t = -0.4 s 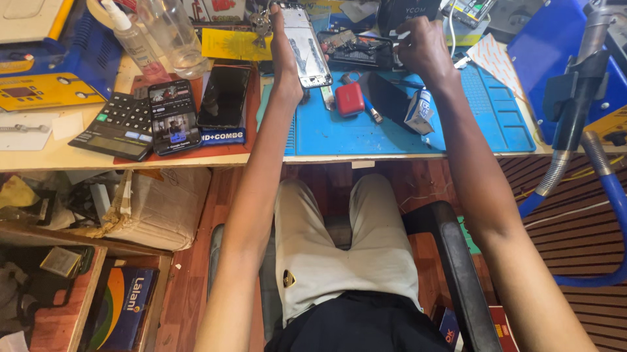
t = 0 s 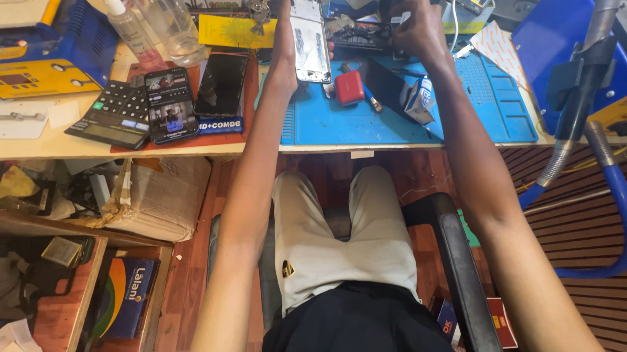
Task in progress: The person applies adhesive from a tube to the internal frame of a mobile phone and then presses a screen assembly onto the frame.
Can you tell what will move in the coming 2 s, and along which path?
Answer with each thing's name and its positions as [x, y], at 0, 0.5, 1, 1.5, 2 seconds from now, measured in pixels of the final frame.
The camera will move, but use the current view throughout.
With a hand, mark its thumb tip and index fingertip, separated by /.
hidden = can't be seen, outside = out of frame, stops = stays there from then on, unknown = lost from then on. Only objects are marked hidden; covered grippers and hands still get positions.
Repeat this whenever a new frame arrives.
silver-backed phone screen assembly: [311, 41] [300, 82] [301, 103] [323, 99] [339, 100]
black opened phone frame: [357, 38] [366, 77] [356, 115] [362, 116] [362, 116]
left hand: outside/[322, 20] [302, 27]/[315, 76] [314, 56]/[305, 93] [340, 60]/[326, 85] [354, 60]/[325, 58]
right hand: [397, 36]/[399, 14] [406, 67]/[407, 44] [393, 109]/[396, 81] [393, 87]/[399, 70] [423, 77]/[423, 48]

